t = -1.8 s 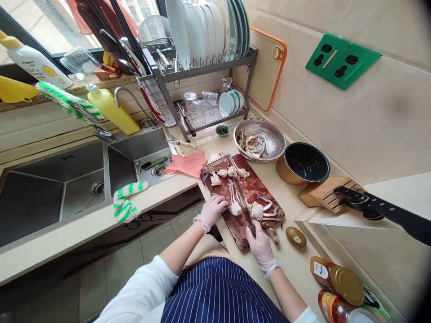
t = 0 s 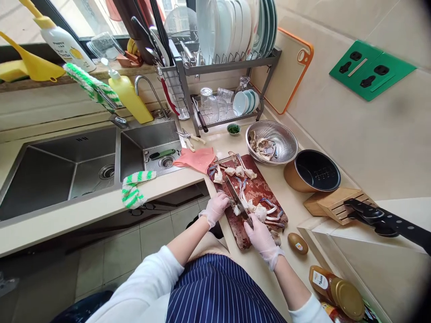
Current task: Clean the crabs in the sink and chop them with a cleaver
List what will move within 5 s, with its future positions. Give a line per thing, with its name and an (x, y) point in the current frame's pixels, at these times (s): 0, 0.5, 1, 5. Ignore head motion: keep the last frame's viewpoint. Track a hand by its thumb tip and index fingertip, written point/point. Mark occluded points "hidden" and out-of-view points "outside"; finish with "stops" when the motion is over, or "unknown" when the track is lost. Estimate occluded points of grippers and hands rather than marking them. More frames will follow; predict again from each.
steel cleaver with dark handle: (238, 202) (250, 225) (263, 252) (285, 214)
crab section with bluish legs: (265, 213) (265, 213) (265, 213) (275, 203)
left hand: (230, 201)/(233, 202) (230, 203)/(248, 198) (238, 196)/(249, 198) (265, 196)/(265, 197)

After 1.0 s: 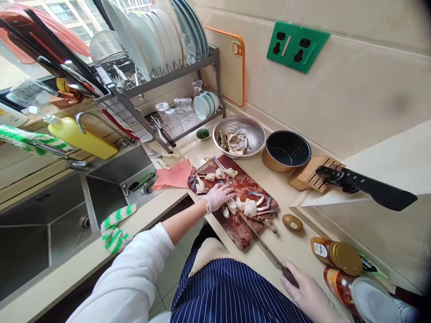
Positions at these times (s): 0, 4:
steel cleaver with dark handle: (261, 244) (270, 201)
crab section with bluish legs: (254, 206) (258, 193)
left hand: (225, 199)/(236, 196) (249, 189)/(250, 190)
right hand: (282, 275)/(278, 267) (274, 224)/(274, 221)

